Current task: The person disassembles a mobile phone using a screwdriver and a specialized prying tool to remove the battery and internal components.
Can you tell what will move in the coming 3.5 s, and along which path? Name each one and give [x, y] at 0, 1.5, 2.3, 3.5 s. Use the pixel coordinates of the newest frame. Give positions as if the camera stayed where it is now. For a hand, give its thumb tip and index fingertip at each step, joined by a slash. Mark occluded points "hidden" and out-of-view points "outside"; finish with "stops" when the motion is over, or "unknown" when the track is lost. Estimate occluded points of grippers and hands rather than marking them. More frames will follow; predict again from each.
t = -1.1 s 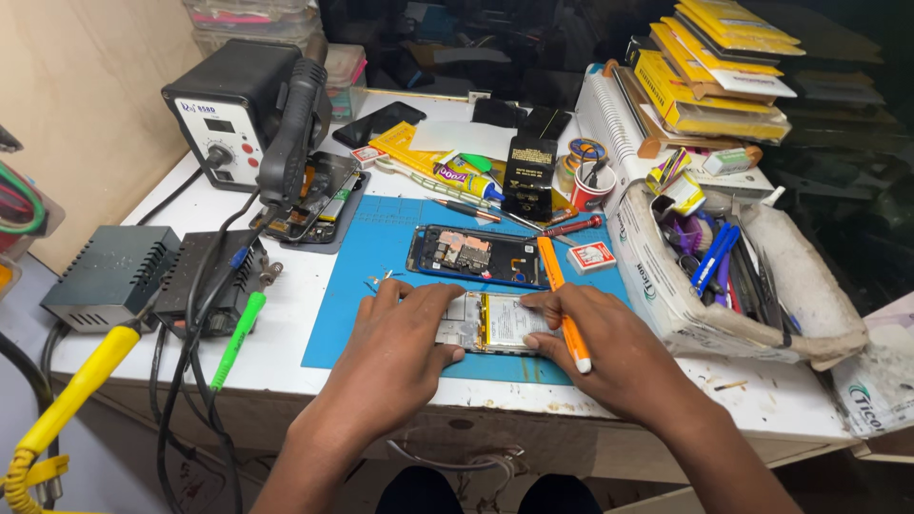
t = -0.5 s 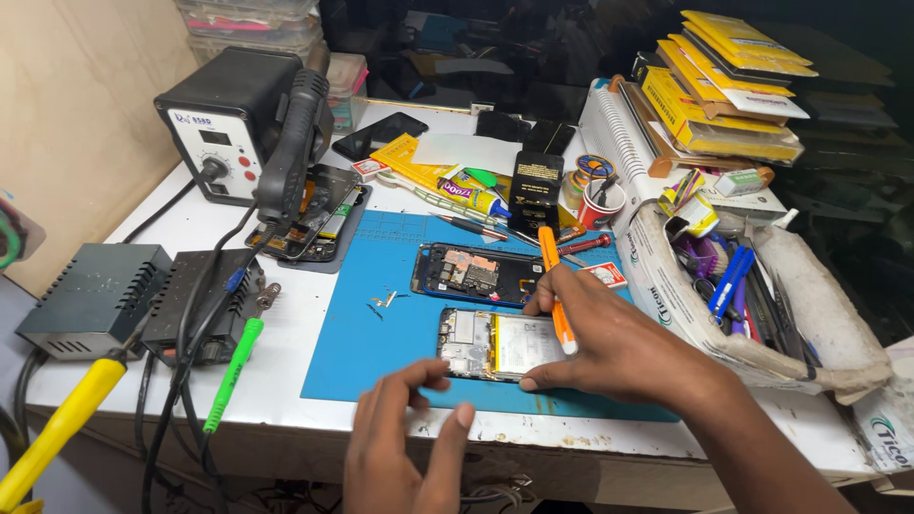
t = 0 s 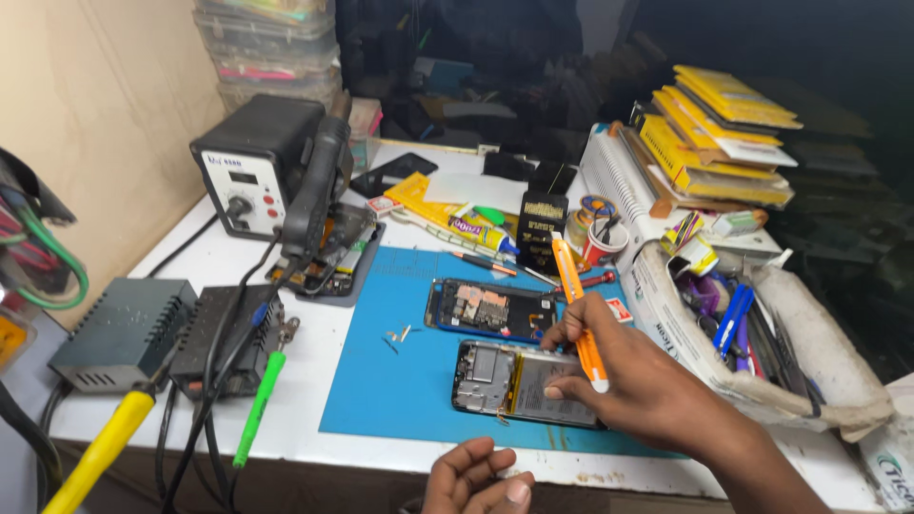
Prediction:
phone chassis with silver battery: [526, 384] [532, 315] [534, 308] [538, 308]
orange utility knife: [578, 311] [646, 294] [631, 294] [634, 292]
left hand: [518, 473]/[479, 450] [518, 311]/[508, 274] [519, 307]/[513, 265] [522, 304]/[518, 272]
right hand: [549, 394]/[564, 331] [653, 297]/[638, 273] [627, 298]/[621, 281] [638, 293]/[627, 282]

